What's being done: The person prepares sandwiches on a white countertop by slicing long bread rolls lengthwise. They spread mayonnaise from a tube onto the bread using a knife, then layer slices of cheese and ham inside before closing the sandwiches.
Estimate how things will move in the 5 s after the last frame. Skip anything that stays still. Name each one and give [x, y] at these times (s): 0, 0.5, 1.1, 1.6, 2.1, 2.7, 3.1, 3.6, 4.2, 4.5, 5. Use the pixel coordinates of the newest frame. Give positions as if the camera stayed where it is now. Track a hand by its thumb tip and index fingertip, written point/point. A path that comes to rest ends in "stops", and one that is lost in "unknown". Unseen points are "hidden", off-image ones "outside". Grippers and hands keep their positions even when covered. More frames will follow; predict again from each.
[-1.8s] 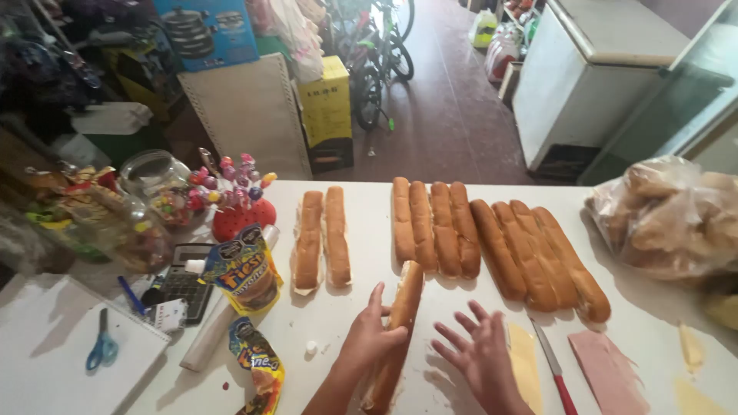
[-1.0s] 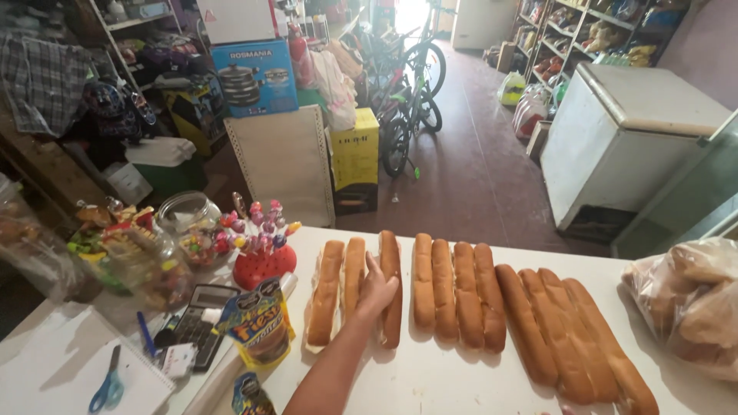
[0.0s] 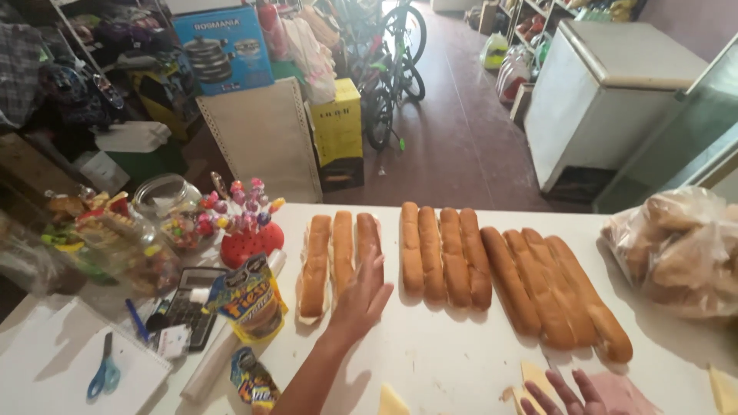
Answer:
long golden bread roll: [411, 250] [411, 250] [411, 250] [415, 244] [418, 258] [452, 397] [450, 404] [450, 403] [447, 404] stops
red-handled knife: outside outside outside outside outside outside outside outside [543, 366] [537, 356] [520, 351]
left hand: [389, 285]/[373, 245] outside/[350, 349] [409, 369]/[396, 323] [438, 271]/[413, 238] [418, 285]/[411, 255] outside [491, 381]/[461, 330] [459, 376]/[461, 331] [457, 376]/[456, 331] [455, 377]/[455, 330] [460, 381]/[455, 333]
right hand: [616, 398]/[579, 376] [629, 412]/[571, 394] outside/[559, 413] outside outside outside outside outside [521, 389]/[508, 362] [522, 382]/[505, 356] [507, 371]/[492, 345]

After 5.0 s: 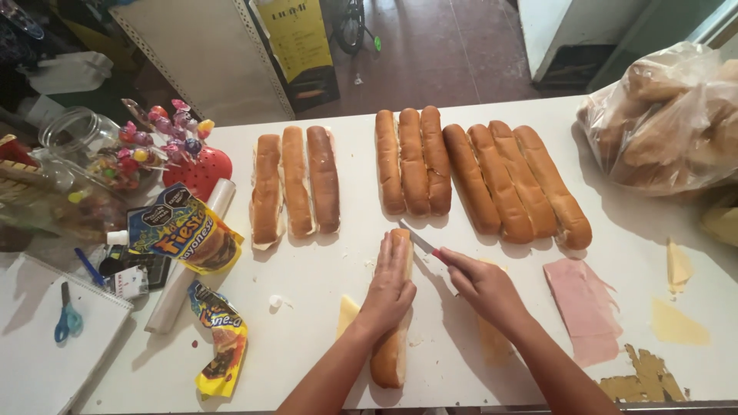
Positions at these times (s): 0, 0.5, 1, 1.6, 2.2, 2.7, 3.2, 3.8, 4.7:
long golden bread roll: [392, 308] [392, 315] [389, 316] [388, 318] [385, 314] [386, 313] [384, 313] [388, 296] [389, 293]
red-handled knife: [436, 252] [442, 271] [415, 267] [417, 290] [420, 292] [405, 298] [418, 320] [414, 300] [419, 332]
left hand: [410, 283]/[404, 238] [408, 288]/[405, 244] [429, 289]/[405, 245] [430, 288]/[404, 244] [426, 324]/[391, 273] [418, 317]/[394, 272] [416, 314]/[393, 272] [424, 334]/[401, 282] [422, 329]/[405, 282]
right hand: [451, 269]/[438, 246] [463, 281]/[443, 261] [436, 279]/[418, 262] [442, 301]/[425, 284] [445, 303]/[424, 290] [429, 312]/[412, 295] [445, 335]/[427, 316] [433, 313]/[419, 296] [445, 350]/[426, 329]

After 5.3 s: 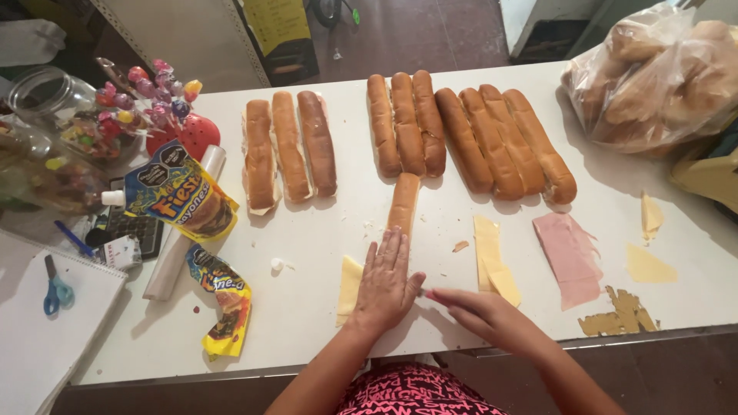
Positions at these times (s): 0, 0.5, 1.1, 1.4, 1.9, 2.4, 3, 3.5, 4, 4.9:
red-handled knife: [427, 293] [420, 301] [425, 323] [416, 320] [476, 333] [532, 266] [524, 257] stops
left hand: [424, 272]/[408, 235] [423, 274]/[406, 237] [426, 274]/[405, 235] [428, 274]/[407, 236] [416, 262]/[404, 229] [420, 243]/[389, 199] [374, 234]/[363, 200] [386, 246]/[368, 211] [397, 257]/[390, 224] [395, 224]/[386, 198]
right hand: [450, 311]/[431, 295] [438, 321]/[419, 302] [449, 345]/[428, 326] [436, 341]/[417, 321] [506, 363]/[485, 337] [536, 296]/[541, 265] [401, 284]/[398, 248] [431, 296]/[413, 257] [409, 279]/[410, 240] [402, 233]/[400, 206]

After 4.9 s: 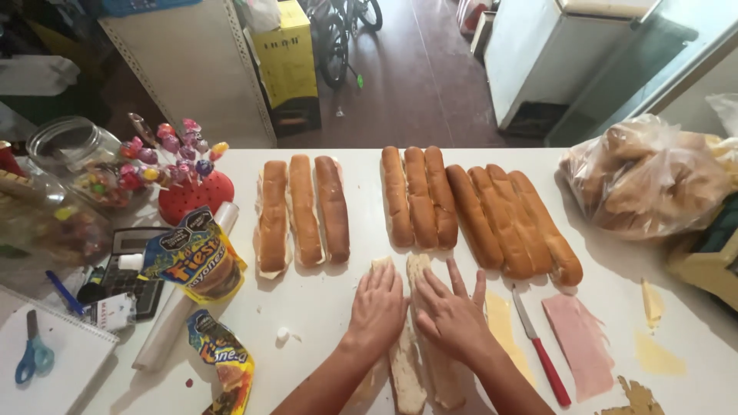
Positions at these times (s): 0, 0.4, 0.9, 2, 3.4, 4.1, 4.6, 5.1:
long golden bread roll: [415, 332] [415, 331] [413, 327] [411, 322] [409, 315] stops
crumpled, nearly empty mayonnaise pouch: [229, 367] [229, 367] [229, 367] [229, 367] [290, 342] [474, 312] [442, 266] [439, 259]
left hand: [409, 296]/[399, 267] [408, 294]/[397, 264] [422, 366]/[410, 326] outside/[418, 374] [297, 398]/[290, 401] [492, 372]/[493, 347] [459, 323]/[462, 331] [455, 302]/[453, 315]
right hand: [420, 310]/[417, 279] [409, 302]/[410, 266] [419, 382]/[424, 331] outside/[435, 372] outside/[466, 357] [461, 325]/[470, 297] [420, 260]/[435, 268] [419, 248]/[428, 254]

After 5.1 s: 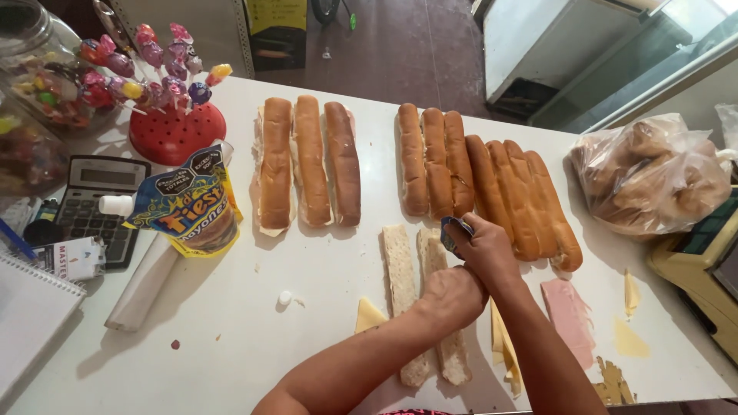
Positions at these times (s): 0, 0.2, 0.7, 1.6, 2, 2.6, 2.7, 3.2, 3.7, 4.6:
crumpled, nearly empty mayonnaise pouch: [458, 240] [460, 248] [467, 309] [504, 347] [431, 269] [422, 246] [427, 248] [429, 250] [418, 244] [420, 262]
left hand: [471, 285]/[468, 298] [478, 296]/[469, 311] [502, 358]/[489, 365] outside [451, 320]/[438, 321] [457, 316]/[439, 318] [464, 329]/[449, 323] [467, 317]/[470, 315] [452, 300]/[459, 301] [459, 318]/[464, 317]
right hand: [448, 228]/[455, 235] [442, 237]/[449, 242] [457, 299]/[482, 311] [487, 345]/[500, 350] [420, 293]/[432, 255] [414, 243]/[423, 234] [417, 242]/[427, 235] [421, 238]/[428, 238] [414, 234]/[418, 229] [408, 258]/[415, 253]

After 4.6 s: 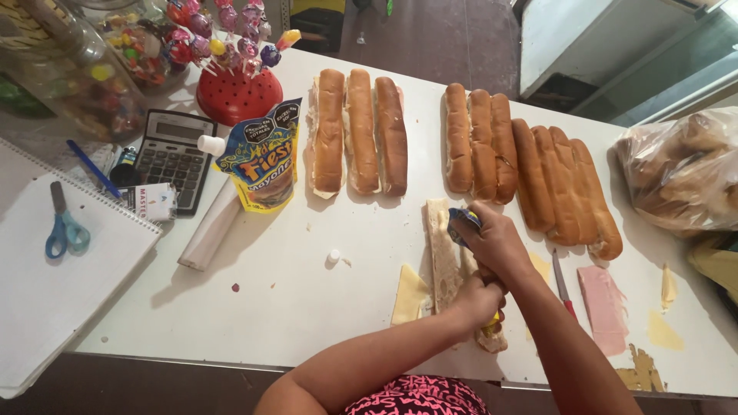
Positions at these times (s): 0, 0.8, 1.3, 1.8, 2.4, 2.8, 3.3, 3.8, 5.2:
red-handled knife: [566, 300] [566, 300] [566, 300] [566, 300] [568, 304] [576, 286] [520, 252] [523, 247] [539, 252]
crumpled, nearly empty mayonnaise pouch: [465, 231] [471, 297] [470, 326] [418, 282] [278, 277] stops
left hand: [498, 287]/[502, 288] [514, 360]/[513, 377] [517, 392]/[512, 403] [403, 342]/[411, 314] [388, 300]/[368, 265] [457, 301]/[444, 266] [498, 358]/[485, 309] [516, 341]/[487, 315] [500, 362]/[479, 343]
right hand: [456, 224]/[463, 220] [460, 288]/[481, 298] [457, 319]/[478, 325] [514, 340]/[550, 292] [575, 326]/[583, 306] [583, 311]/[581, 285] [540, 272]/[532, 247] [542, 264]/[531, 248] [561, 266]/[549, 253]

